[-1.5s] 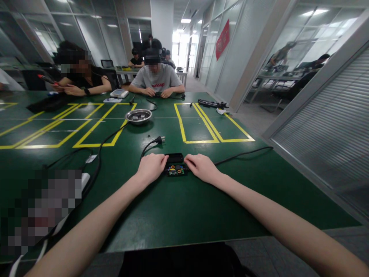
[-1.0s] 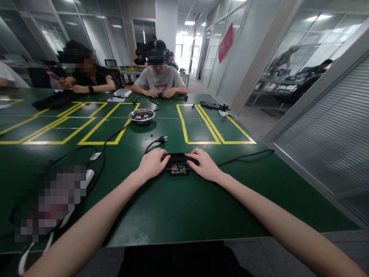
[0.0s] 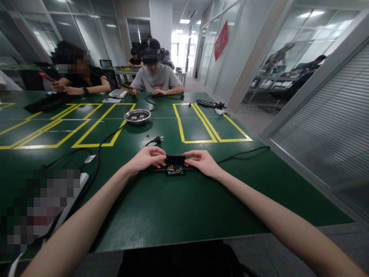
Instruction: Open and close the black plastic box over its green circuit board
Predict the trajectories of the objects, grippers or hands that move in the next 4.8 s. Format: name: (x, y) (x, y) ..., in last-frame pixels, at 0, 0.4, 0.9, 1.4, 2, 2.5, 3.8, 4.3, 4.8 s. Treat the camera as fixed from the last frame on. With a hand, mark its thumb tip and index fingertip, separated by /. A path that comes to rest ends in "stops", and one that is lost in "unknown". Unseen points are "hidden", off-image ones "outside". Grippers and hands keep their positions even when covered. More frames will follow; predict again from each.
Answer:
black plastic box lid: (175, 160) (174, 161) (175, 168) (176, 168) (181, 165) (179, 168) (183, 161) stops
black plastic box base: (175, 174) (175, 174) (175, 174) (175, 174) (182, 169) (179, 174) (183, 165) stops
left hand: (169, 158)/(166, 157) (168, 159)/(166, 157) (168, 164)/(168, 160) (173, 166)/(171, 167) (182, 167)/(172, 169) (183, 183)/(168, 170) (179, 167)/(180, 160) (174, 164)/(187, 155) (180, 170)/(178, 162)
right hand: (183, 162)/(181, 156) (183, 160)/(181, 157) (181, 163)/(181, 165) (182, 173)/(181, 169) (179, 175)/(175, 167) (180, 180)/(182, 171) (183, 168)/(180, 161) (186, 157)/(185, 162) (186, 167)/(182, 160)

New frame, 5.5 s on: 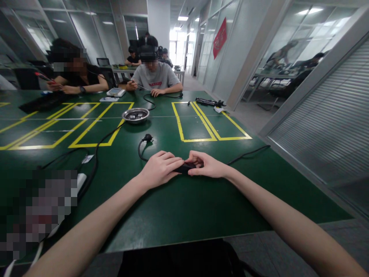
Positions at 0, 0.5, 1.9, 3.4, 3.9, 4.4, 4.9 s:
black plastic box lid: (184, 167) (214, 127) (228, 133) (232, 131) (239, 134) (237, 134) (213, 144)
black plastic box base: (184, 171) (213, 130) (227, 136) (229, 139) (229, 139) (229, 136) (221, 139)
right hand: (187, 174)/(188, 167) (213, 131)/(221, 133) (232, 135)/(234, 133) (236, 131)/(233, 134) (235, 134)/(238, 133) (230, 137)/(235, 134) (222, 141)/(225, 136)

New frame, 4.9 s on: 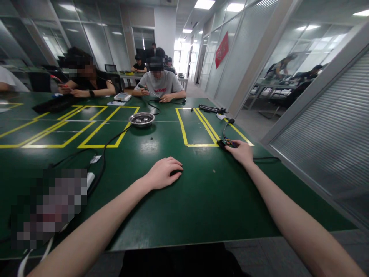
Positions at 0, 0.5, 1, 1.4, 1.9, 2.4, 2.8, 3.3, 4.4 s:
black plastic box lid: (216, 149) (180, 163) (178, 156) (177, 155) (179, 156) (178, 155) stops
black plastic box base: (223, 145) (180, 179) (184, 182) (183, 179) (181, 174) stops
green circuit board with power cord: (227, 143) (183, 174) (185, 166) (182, 169) (178, 166) (177, 164) (177, 163) (178, 163) (177, 172)
left hand: (181, 173)/(183, 173) (182, 184)/(184, 171) (178, 176)/(178, 161) (175, 173)/(179, 160) (171, 172)/(179, 160) (171, 170)/(176, 160) (169, 156)/(168, 155) (169, 154)/(159, 165) (170, 162)/(160, 172)
right hand: (224, 146)/(228, 142) (187, 181)/(180, 173) (189, 172)/(191, 165) (190, 168)/(188, 168) (185, 166)/(182, 165) (188, 164)/(186, 165) (187, 161)/(184, 163) (190, 159)/(187, 164) (186, 164)/(195, 174)

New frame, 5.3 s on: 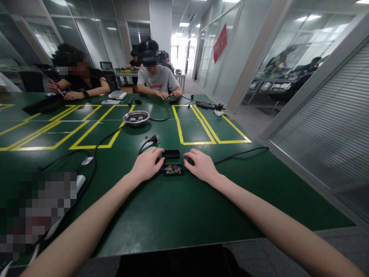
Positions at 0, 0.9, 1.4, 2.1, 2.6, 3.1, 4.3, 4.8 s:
black plastic box lid: (171, 154) (173, 159) (174, 161) (174, 169) (175, 168) (176, 166) (176, 163) (178, 162)
black plastic box base: (174, 173) (174, 173) (174, 173) (175, 174) (176, 173) (176, 170) (177, 169) (178, 167)
left hand: (163, 158)/(164, 153) (165, 164)/(167, 155) (164, 166)/(167, 160) (170, 167)/(169, 168) (174, 177)/(170, 169) (175, 172)/(175, 166) (176, 172)/(170, 165) (176, 169)/(176, 159)
right hand: (185, 160)/(183, 159) (182, 164)/(183, 159) (183, 164)/(178, 158) (184, 176)/(180, 168) (181, 178)/(177, 169) (177, 172)/(177, 165) (180, 174)/(175, 162) (181, 169)/(178, 161)

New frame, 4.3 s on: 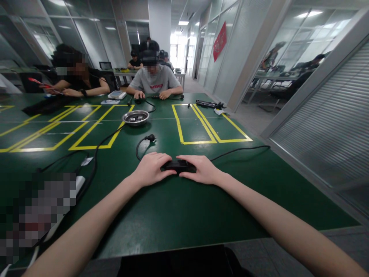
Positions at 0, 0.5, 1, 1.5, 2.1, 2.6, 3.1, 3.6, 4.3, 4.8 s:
black plastic box lid: (176, 163) (178, 162) (231, 124) (246, 126) (234, 135) (242, 137) hidden hidden hidden hidden
black plastic box base: (177, 168) (178, 166) (229, 129) (244, 131) (232, 137) (233, 140) (233, 140) (235, 139) (232, 139) (210, 146)
green circuit board with power cord: (174, 171) (174, 171) (174, 171) (174, 171) (174, 171) (174, 171) (174, 171) (238, 138) (238, 136) (215, 144)
left hand: (176, 172)/(170, 164) (176, 169)/(176, 159) (173, 170)/(175, 169) (174, 171)/(176, 170) (174, 172)/(175, 171) (174, 173)/(175, 172) (174, 173)/(175, 172) (174, 173)/(175, 172) (174, 173)/(175, 171) (174, 172)/(178, 161)
right hand: (180, 174)/(175, 162) (182, 169)/(178, 161) (229, 128)/(230, 127) (243, 131)/(245, 130) (234, 138)/(237, 134) (235, 136)/(240, 136) unknown

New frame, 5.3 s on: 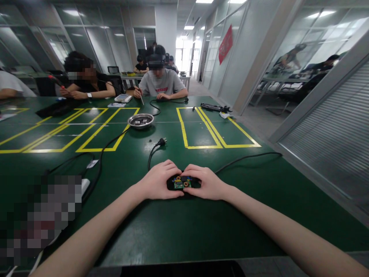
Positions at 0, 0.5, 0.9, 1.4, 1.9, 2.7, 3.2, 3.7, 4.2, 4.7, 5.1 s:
black plastic box lid: hidden (183, 163) (178, 160) stops
black plastic box base: (178, 187) (184, 192) (184, 187) (183, 185) (181, 183) (179, 184) stops
green circuit board with power cord: (182, 182) (184, 175) (184, 172) (180, 172) (178, 172) (178, 170) (178, 170) (177, 180) stops
left hand: (183, 195)/(182, 180) (178, 186)/(180, 174) (177, 181)/(177, 163) (174, 179)/(177, 162) (170, 181)/(177, 162) (173, 181)/(178, 160) (172, 171)/(173, 158) (169, 167)/(155, 178) (169, 172)/(159, 181) (170, 171)/(161, 179) (168, 167)/(167, 165)
right hand: (184, 190)/(179, 181) (187, 181)/(185, 172) (195, 176)/(187, 167) (191, 171)/(193, 172) (189, 171)/(192, 173) (189, 170)/(192, 172) (189, 170)/(192, 171) (190, 176)/(194, 180) (189, 175)/(197, 182) (188, 172)/(196, 181) (187, 171)/(185, 163)

